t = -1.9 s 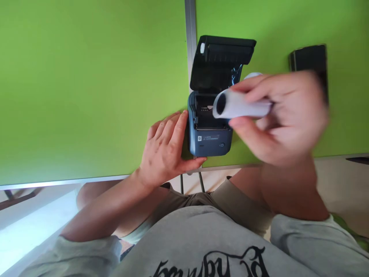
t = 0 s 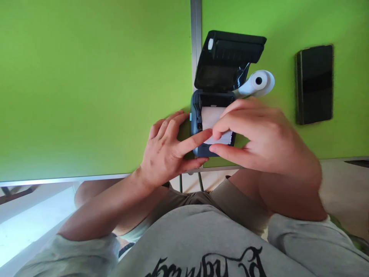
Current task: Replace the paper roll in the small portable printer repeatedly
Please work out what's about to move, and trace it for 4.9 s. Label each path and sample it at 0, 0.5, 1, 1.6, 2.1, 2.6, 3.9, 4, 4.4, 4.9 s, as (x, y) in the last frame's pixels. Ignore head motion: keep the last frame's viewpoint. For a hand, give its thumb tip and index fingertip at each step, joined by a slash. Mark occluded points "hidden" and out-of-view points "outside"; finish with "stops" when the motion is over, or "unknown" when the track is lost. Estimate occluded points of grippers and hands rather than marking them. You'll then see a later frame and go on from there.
thin paper roll with wide black core: (214, 117) (217, 118) (219, 138) (220, 138) (220, 138) (220, 138) (220, 138) (216, 113) (218, 112) (353, 72)
left hand: (206, 159)/(210, 130) (205, 161)/(211, 135) (205, 159)/(212, 135) (207, 158)/(205, 119) (207, 157)/(204, 123) (210, 162)/(194, 107) (210, 158)/(192, 109) (210, 159)/(193, 110) (210, 158)/(196, 107) (211, 161)/(193, 108)
right hand: (210, 141)/(220, 145) (241, 94)/(263, 28) (248, 109)/(236, 119) (218, 117)/(247, 134) (219, 119)/(245, 134) (235, 110)/(253, 131) (221, 100)/(227, 109) (217, 105)/(220, 109) (219, 115)/(209, 110) (346, 67)/(344, 63)

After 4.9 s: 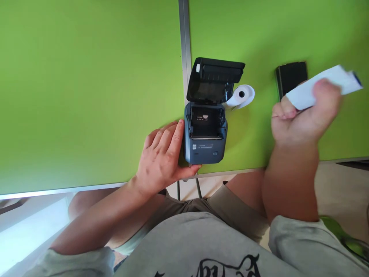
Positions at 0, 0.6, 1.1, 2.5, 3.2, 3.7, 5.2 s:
thin paper roll with wide black core: (320, 88) (272, 86) (270, 89) (267, 91) stops
thicker paper roll with narrow core: (239, 97) (239, 97) (239, 97) (251, 103) (215, 118) (211, 118) (208, 128)
left hand: (203, 169)/(185, 120) (203, 168)/(185, 121) (203, 167)/(185, 119) (203, 166)/(187, 119) (203, 166)/(187, 119) (201, 166)/(185, 121) (198, 165)/(203, 150)
right hand: (312, 84)/(312, 79) (258, 91)/(269, 80) (264, 111)/(275, 86) (236, 115)/(262, 83) (215, 124)/(213, 120) (212, 124)/(211, 128) (227, 130)/(244, 81)

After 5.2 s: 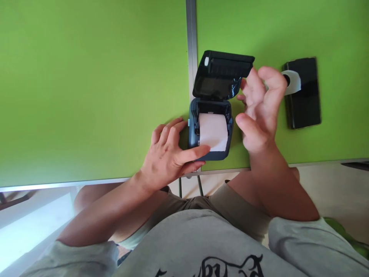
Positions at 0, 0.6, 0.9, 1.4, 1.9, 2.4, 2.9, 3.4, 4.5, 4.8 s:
thicker paper roll with narrow core: (213, 125) (213, 142) (213, 143) (213, 143) (213, 143) (213, 143) (213, 143) (213, 143) (212, 121) (213, 121)
left hand: (202, 162)/(208, 146) (201, 161)/(207, 145) (204, 163)/(201, 125) (204, 162)/(200, 126) (208, 164)/(190, 117) (207, 165)/(192, 116) (207, 165)/(192, 119) (207, 164)/(190, 118) stops
right hand: (233, 125)/(253, 75) (224, 121)/(226, 97) (218, 124)/(218, 103) (215, 125)/(214, 107) (225, 118)/(218, 101) (225, 118)/(220, 101) (217, 124)/(219, 99) (210, 140)/(217, 102) (215, 122)/(210, 115) (214, 122)/(206, 117)

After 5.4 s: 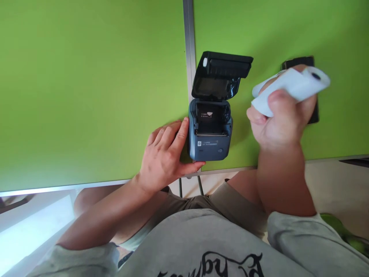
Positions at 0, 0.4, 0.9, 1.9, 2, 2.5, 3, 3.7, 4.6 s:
thin paper roll with wide black core: (262, 87) (262, 87) (262, 87) (279, 83) (279, 84) (298, 71) (220, 113) (211, 122) (213, 125)
thicker paper roll with narrow core: (290, 89) (257, 96) (244, 98) (249, 98) stops
left hand: (206, 164)/(190, 116) (205, 164)/(190, 116) (205, 164)/(190, 115) (206, 163)/(190, 117) (206, 164)/(189, 117) (206, 164)/(189, 117) (206, 165)/(189, 119) (206, 163)/(190, 117) (202, 164)/(208, 140)
right hand: (275, 90)/(270, 78) (235, 96)/(248, 104) (226, 105)/(239, 85) (261, 92)/(280, 66) (263, 90)/(275, 72) (285, 84)/(328, 49) (215, 121)/(212, 119) (213, 123)/(215, 134) (241, 109)/(251, 64)

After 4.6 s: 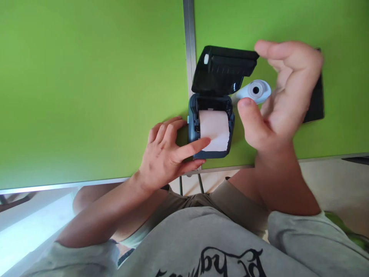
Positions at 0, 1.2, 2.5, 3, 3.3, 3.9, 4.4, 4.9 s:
thin paper roll with wide black core: (214, 122) (215, 141) stops
left hand: (203, 162)/(208, 137) (203, 158)/(208, 124) (203, 157)/(205, 128) (207, 160)/(194, 114) (207, 161)/(191, 112) stops
right hand: (245, 102)/(256, 52) (217, 119)/(245, 142) (215, 124)/(243, 142) (214, 123)/(245, 139) (218, 122)/(243, 141) (222, 119)/(242, 143) (219, 127)/(248, 141) (216, 134)/(245, 143)

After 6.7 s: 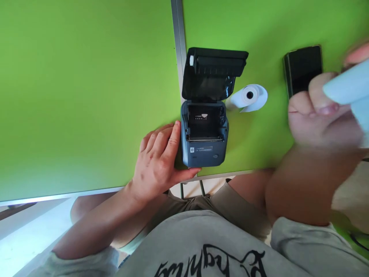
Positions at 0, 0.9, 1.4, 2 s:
thin paper roll with wide black core: (349, 86) (276, 75) (291, 67) hidden
thicker paper roll with narrow core: (246, 98) (246, 98) (246, 96) (256, 91)
right hand: (333, 78)/(351, 13) (257, 90)/(277, 58) (243, 107)/(253, 72) (242, 101)/(260, 71)

